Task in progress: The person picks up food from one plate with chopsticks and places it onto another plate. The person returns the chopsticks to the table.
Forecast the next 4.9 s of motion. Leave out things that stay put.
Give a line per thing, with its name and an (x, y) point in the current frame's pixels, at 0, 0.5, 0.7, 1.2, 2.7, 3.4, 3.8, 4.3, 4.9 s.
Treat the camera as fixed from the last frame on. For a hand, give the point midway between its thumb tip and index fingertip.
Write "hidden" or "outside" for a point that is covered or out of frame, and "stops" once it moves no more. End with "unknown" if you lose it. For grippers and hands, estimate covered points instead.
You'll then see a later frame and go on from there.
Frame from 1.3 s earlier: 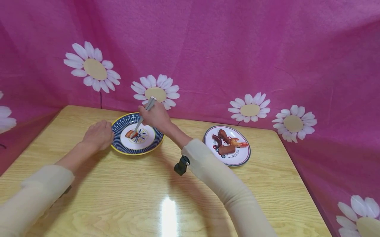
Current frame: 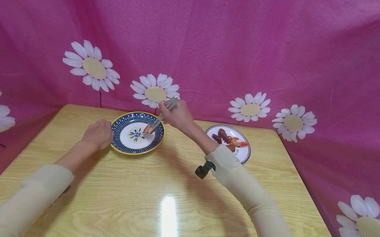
pair of metal chopsticks: (162, 116) (176, 114) (182, 114) (192, 117) (232, 128) (245, 134) (252, 135) (259, 135) (262, 139)
piece of pork belly: (149, 130) (160, 128) (164, 128) (174, 129) (210, 138) (223, 143) (229, 144) (237, 145) (241, 149)
right hand: (165, 110) (177, 109) (181, 108) (192, 110) (230, 121) (243, 127) (249, 128) (255, 128) (258, 132)

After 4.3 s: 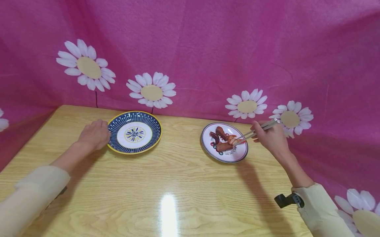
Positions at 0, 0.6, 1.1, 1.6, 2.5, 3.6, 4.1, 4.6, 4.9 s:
pair of metal chopsticks: (256, 132) (259, 136) (259, 137) (260, 138) (252, 137) (222, 153) (216, 155) (211, 162) (207, 171)
right hand: (252, 125) (255, 129) (254, 131) (255, 130) (245, 131) (219, 149) (212, 154) (208, 162) (206, 170)

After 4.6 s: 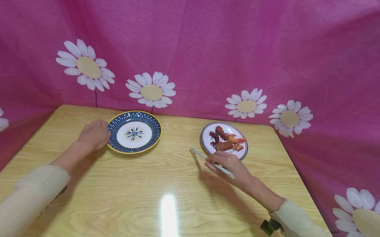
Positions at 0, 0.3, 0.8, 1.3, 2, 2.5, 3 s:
pair of metal chopsticks: (211, 162) (206, 170) (203, 176) stops
right hand: (207, 162) (206, 170) (204, 176) (203, 179) (203, 182) (205, 186) (203, 174)

